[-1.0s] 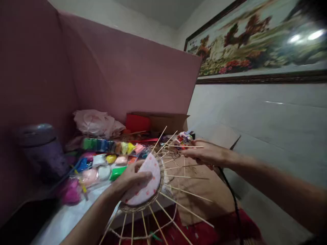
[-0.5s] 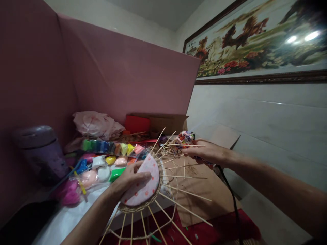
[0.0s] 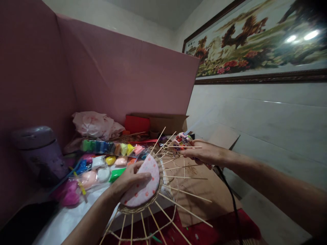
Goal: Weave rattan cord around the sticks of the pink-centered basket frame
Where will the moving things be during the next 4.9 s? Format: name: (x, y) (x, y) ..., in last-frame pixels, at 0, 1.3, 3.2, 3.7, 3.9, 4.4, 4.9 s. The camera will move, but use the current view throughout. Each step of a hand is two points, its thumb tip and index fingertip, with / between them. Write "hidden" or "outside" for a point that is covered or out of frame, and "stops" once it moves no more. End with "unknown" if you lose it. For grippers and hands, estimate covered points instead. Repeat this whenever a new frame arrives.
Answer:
pink-centered basket frame with sticks: (148, 181) (147, 180) (152, 186) stops
floral hot glue gun: (184, 142) (198, 130) hidden hidden hidden (192, 172) (192, 172)
rattan cord: (173, 218) (173, 218) (186, 190) (186, 191) stops
left hand: (151, 175)/(153, 171) (150, 175)/(152, 169) (154, 178)/(160, 171) stops
right hand: (181, 152)/(191, 156) (192, 137)/(197, 144) (178, 154)/(171, 151) unknown

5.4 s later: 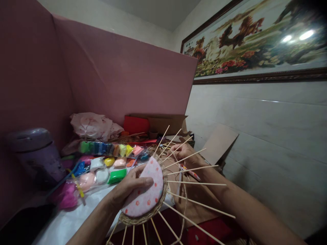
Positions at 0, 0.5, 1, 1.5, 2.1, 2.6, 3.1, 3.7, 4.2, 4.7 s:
pink-centered basket frame with sticks: (151, 189) (151, 189) (151, 189) (151, 189) (151, 189) (148, 186) (145, 183) (143, 183) (149, 191) (151, 192)
rattan cord: (185, 193) (185, 193) (185, 193) (185, 193) (185, 193) (182, 192) (179, 190) (177, 188) (177, 188) (189, 195)
left hand: (153, 181)/(160, 171) (153, 181)/(159, 170) (153, 181)/(158, 171) (153, 181)/(158, 170) (153, 181)/(158, 171) (152, 176)/(157, 172) (149, 172)/(151, 172) (148, 173)/(152, 173) (154, 180)/(160, 176) (156, 181)/(162, 178)
right hand: (170, 154)/(171, 156) (169, 155)/(171, 157) (168, 153)/(168, 154) (169, 151)/(168, 152) (170, 151)/(170, 152) (169, 150)/(167, 148) (182, 143)/(182, 144) (184, 153)/(183, 140) (177, 153)/(173, 148) (178, 154)/(176, 156)

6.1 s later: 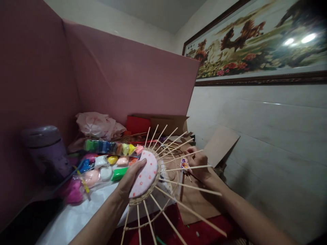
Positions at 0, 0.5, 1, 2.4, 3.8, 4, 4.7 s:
pink-centered basket frame with sticks: (147, 175) (147, 164) (169, 149) (178, 147) stops
rattan cord: (163, 210) (163, 210) (163, 210) (147, 194) (131, 193) (130, 193) (128, 208)
left hand: (147, 161)/(149, 163) (140, 158)/(142, 152) (165, 152)/(162, 148) (130, 157)/(135, 155) (128, 153)/(126, 151) (135, 157)/(134, 155) (150, 170)/(149, 170)

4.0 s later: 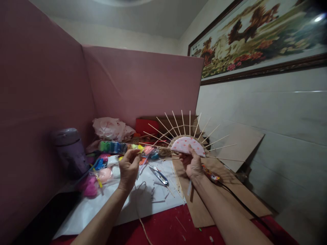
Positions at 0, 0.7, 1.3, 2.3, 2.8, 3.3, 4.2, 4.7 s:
pink-centered basket frame with sticks: (187, 145) (184, 145) (178, 148) (176, 150) (171, 152) (165, 153) stops
floral hot glue gun: (211, 176) (211, 176) (211, 176) (211, 176) (211, 176) (211, 176) (204, 169) (202, 167)
rattan cord: (138, 189) (137, 205) (150, 195) (148, 195) (149, 195) (149, 196) (150, 193) (150, 193)
left hand: (142, 154)/(141, 153) (157, 167)/(156, 167) (151, 158)/(148, 153) (148, 156)/(147, 160) (146, 158)/(144, 161) (142, 158)/(141, 162) stops
right hand: (188, 145)/(186, 147) (186, 146)/(184, 147) (179, 150)/(177, 151) (178, 151)/(175, 152) (170, 152)/(170, 155) (165, 154)/(166, 153) unknown

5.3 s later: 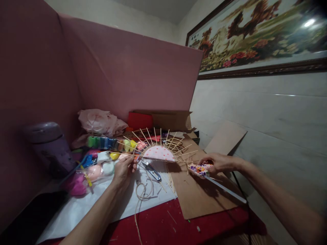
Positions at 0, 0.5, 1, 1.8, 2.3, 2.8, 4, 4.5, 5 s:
floral hot glue gun: (200, 170) (214, 151) (186, 148) (151, 154) (143, 155) stops
left hand: (136, 155)/(134, 157) (137, 156)/(135, 159) (137, 157)/(135, 161) (135, 158)/(134, 162) stops
right hand: (213, 171)/(199, 169) (212, 160)/(203, 154) (184, 153)/(184, 154) (146, 164)/(154, 166) (137, 162)/(148, 168) (135, 161)/(147, 167) (136, 159)/(144, 166) stops

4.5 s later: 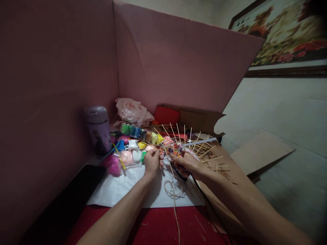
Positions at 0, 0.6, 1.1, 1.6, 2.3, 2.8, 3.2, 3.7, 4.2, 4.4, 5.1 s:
pink-centered basket frame with sticks: (187, 150) (188, 152) (188, 154) (189, 154) (189, 154) (179, 151) (187, 156) (189, 156) (191, 155) (191, 155) (196, 153)
floral hot glue gun: (176, 151) (176, 152) (176, 153) (176, 152) (177, 153) (194, 145) (250, 168) (239, 198) (230, 190) (233, 181) (233, 181)
left hand: (161, 149)/(161, 155) (161, 149)/(161, 155) (161, 149)/(161, 156) (161, 149)/(161, 155) (161, 150)/(161, 155) (161, 150)/(161, 155) (163, 150)/(162, 155) (165, 148)/(163, 153) stops
right hand: (169, 154)/(174, 162) (169, 154)/(174, 162) (167, 154)/(173, 162) (167, 153)/(172, 161) (168, 153)/(172, 161) (186, 146)/(183, 152) (223, 171)/(227, 176) (231, 198)/(218, 187) (226, 193)/(217, 178) (219, 177)/(212, 172) (172, 152)/(172, 151)

